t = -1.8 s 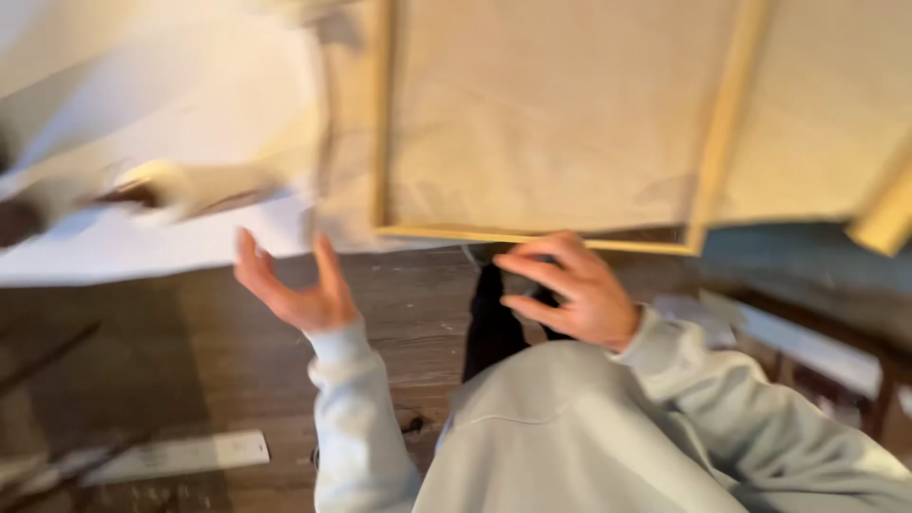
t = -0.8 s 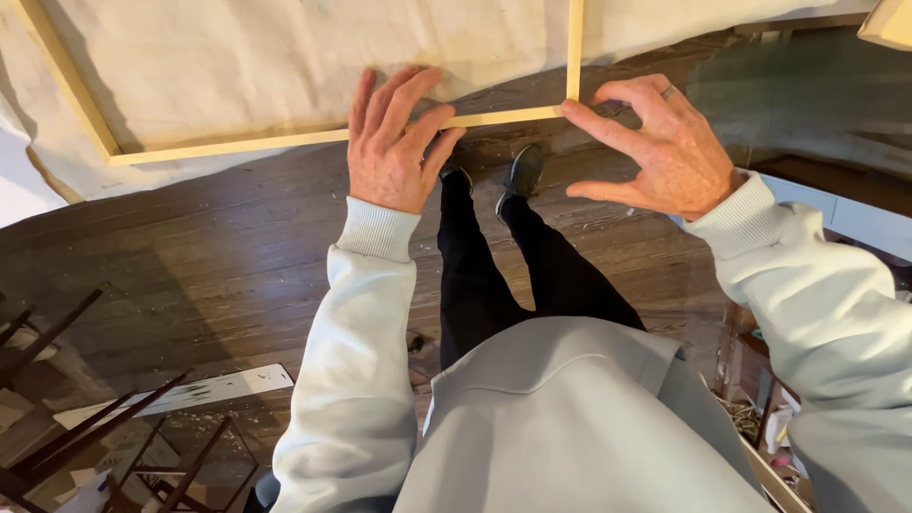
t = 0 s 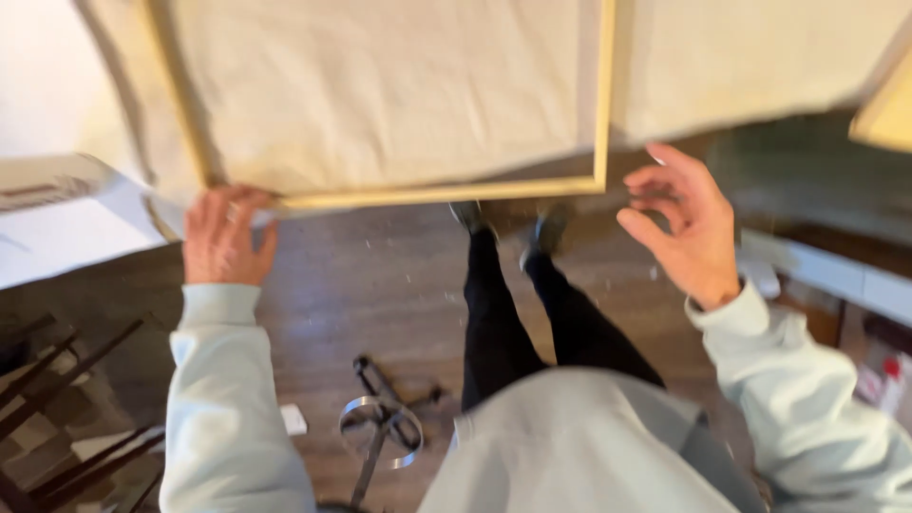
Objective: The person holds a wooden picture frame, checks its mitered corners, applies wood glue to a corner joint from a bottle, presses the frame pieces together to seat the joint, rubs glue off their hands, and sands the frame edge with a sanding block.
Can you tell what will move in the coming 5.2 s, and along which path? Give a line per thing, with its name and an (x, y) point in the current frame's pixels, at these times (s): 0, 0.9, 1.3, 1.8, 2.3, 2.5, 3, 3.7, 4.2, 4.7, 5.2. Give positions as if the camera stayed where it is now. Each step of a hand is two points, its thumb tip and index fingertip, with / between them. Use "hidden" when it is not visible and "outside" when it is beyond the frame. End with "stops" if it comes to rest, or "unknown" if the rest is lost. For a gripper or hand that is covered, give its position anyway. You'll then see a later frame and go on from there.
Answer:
light wooden picture frame: (388, 50) (384, 90) (381, 42) (384, 101) (384, 101) (384, 101) (384, 101) (384, 101) (384, 101) (374, 79) (448, 138)
left hand: (270, 221)/(269, 195) (543, 249)/(531, 241) (590, 93)/(567, 81) (527, 169)/(514, 139) (533, 172)/(522, 155) (533, 173)/(524, 157) (530, 174)/(519, 157) (475, 172)/(469, 156) (472, 181)/(466, 168) (322, 245)/(324, 233) (541, 303)/(542, 301)

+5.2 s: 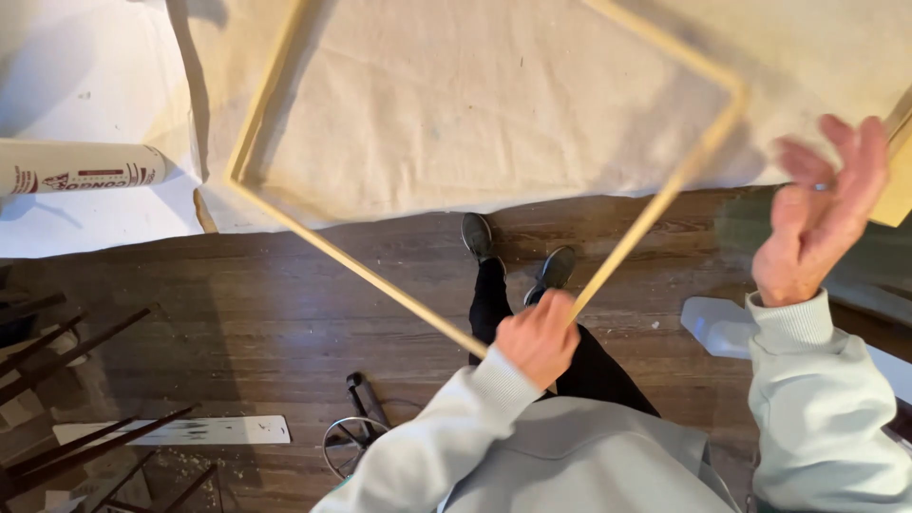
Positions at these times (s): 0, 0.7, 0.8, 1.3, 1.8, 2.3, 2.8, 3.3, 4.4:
light wooden picture frame: (484, 150) (399, 115) (399, 115) (399, 115) (399, 115) (399, 115) (399, 115) (399, 115) (390, 110)
left hand: (560, 314)/(561, 311) (568, 156)/(546, 113) (549, 193)/(528, 155) (539, 189)/(530, 177) (540, 190)/(531, 179) (538, 188)/(529, 178) (541, 188)/(531, 177) (578, 190)/(581, 160) (289, 252)/(282, 235)
right hand: (787, 187)/(870, 124) (677, 225)/(661, 164) (670, 218)/(649, 162) (626, 209)/(609, 162) (624, 211)/(604, 172) (629, 216)/(622, 172) (630, 212)/(620, 164) (667, 218)/(712, 150) (734, 252)/(727, 156)

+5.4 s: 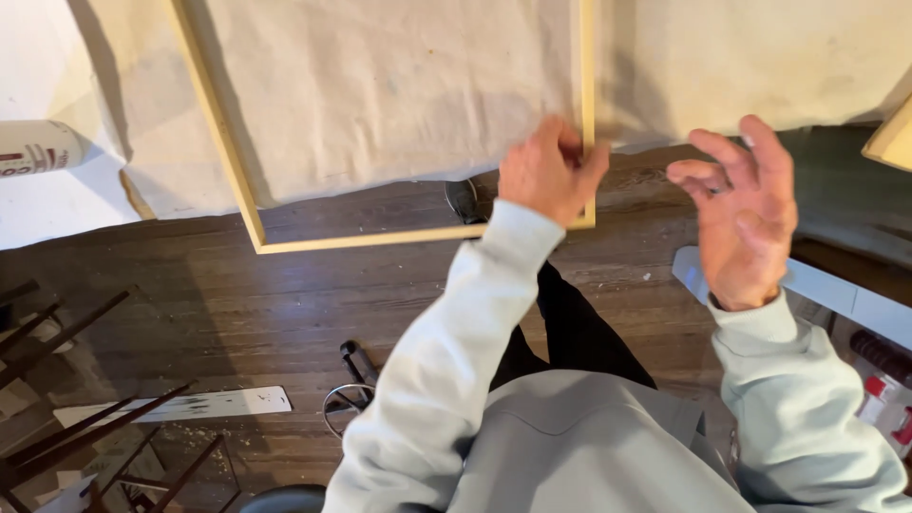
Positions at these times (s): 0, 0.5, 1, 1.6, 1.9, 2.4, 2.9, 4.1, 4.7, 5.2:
left hand: (598, 147)/(570, 159) (583, 109)/(555, 98) (551, 187)/(519, 190) (557, 190)/(523, 194) (555, 190)/(524, 196) (557, 191)/(523, 198) (554, 190)/(526, 194) (572, 217)/(568, 213) (593, 197)/(572, 158) (595, 181)/(594, 162)
right hand: (738, 218)/(750, 121) (701, 209)/(676, 135) (635, 227)/(606, 163) (624, 224)/(596, 175) (642, 235)/(623, 184) (626, 240)/(619, 170) (573, 164)/(665, 87) (652, 193)/(693, 104) (662, 204)/(698, 113) (668, 207)/(689, 112)

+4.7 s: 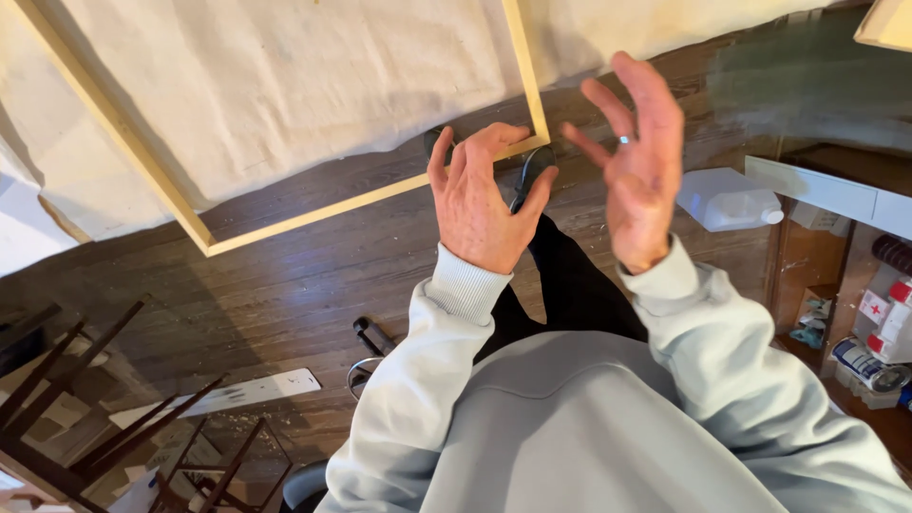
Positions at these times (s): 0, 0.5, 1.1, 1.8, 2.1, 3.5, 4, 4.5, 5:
light wooden picture frame: (299, 64) (299, 64) (299, 64) (299, 64) (299, 64) outside outside outside outside
left hand: (546, 172)/(514, 134) (548, 153)/(539, 136) (482, 215)/(469, 206) (509, 286)/(510, 265) (442, 135)/(457, 104) outside outside outside/(317, 484) outside
right hand: (612, 175)/(641, 70) (613, 181)/(629, 70) (690, 192)/(646, 92) (798, 238)/(712, 139) (832, 271)/(738, 166) outside outside outside outside

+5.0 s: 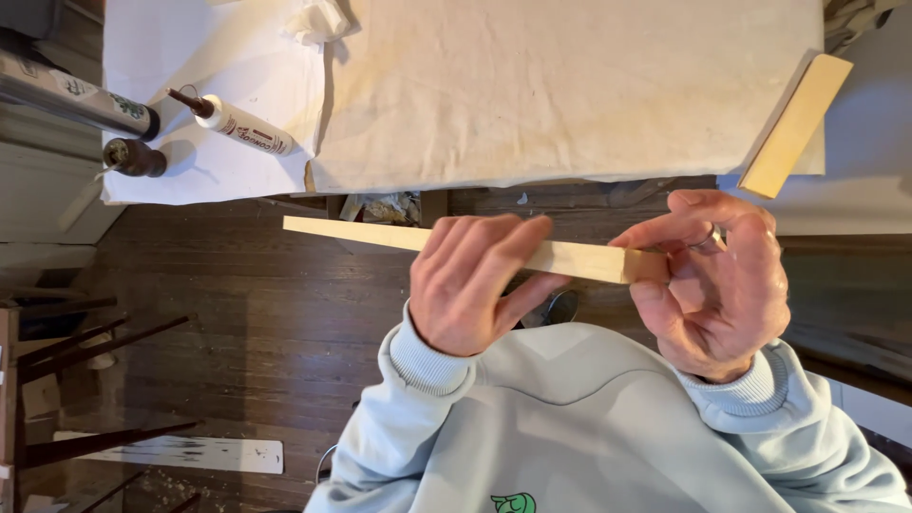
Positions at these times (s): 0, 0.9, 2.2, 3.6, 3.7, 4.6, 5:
light wooden picture frame: (470, 248) (437, 272) (415, 266) (412, 264) (415, 262) stops
left hand: (573, 272)/(540, 221) (598, 287)/(578, 224) (579, 287)/(562, 230) (576, 285)/(557, 242) (577, 285)/(561, 244) (576, 295)/(562, 246) (573, 292)/(554, 249)
right hand: (652, 274)/(747, 235) (688, 322)/(652, 270) (820, 355)/(671, 317) (796, 356)/(666, 283) (793, 357)/(667, 273) (811, 326)/(652, 279) (838, 309)/(675, 301)

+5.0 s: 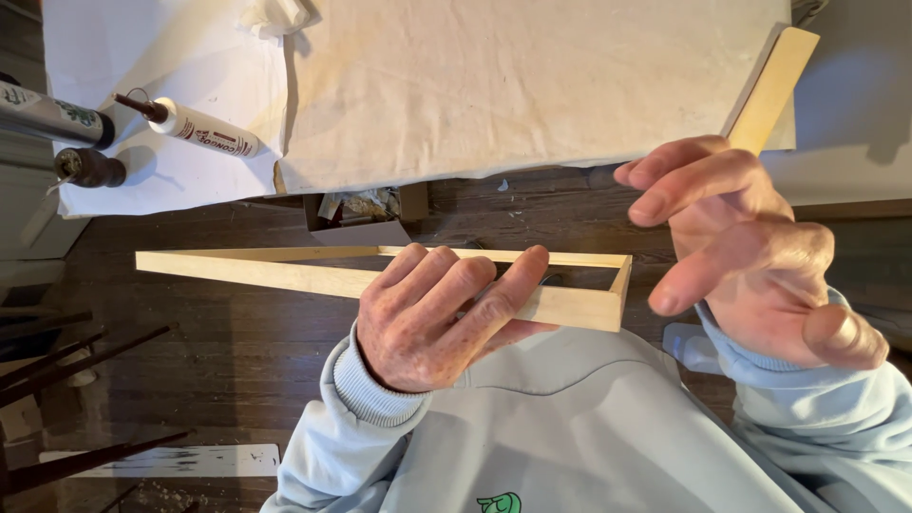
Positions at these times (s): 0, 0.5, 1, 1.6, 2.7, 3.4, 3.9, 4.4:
light wooden picture frame: (392, 272) (401, 266) (397, 269) (396, 271) (379, 322) (416, 284) (326, 336) (268, 367)
left hand: (557, 298)/(535, 256) (552, 307)/(538, 259) (554, 304)/(536, 260) (552, 301)/(532, 256) (190, 408)/(187, 393) (226, 403)/(188, 376) (233, 387)/(228, 364) (236, 408)/(190, 369)
right hand: (825, 311)/(661, 304) (772, 337)/(603, 295) (776, 329)/(622, 294) (795, 383)/(624, 301) (570, 279)/(596, 164) (554, 213)/(542, 203) (475, 266)/(459, 219) (359, 340)/(320, 232)

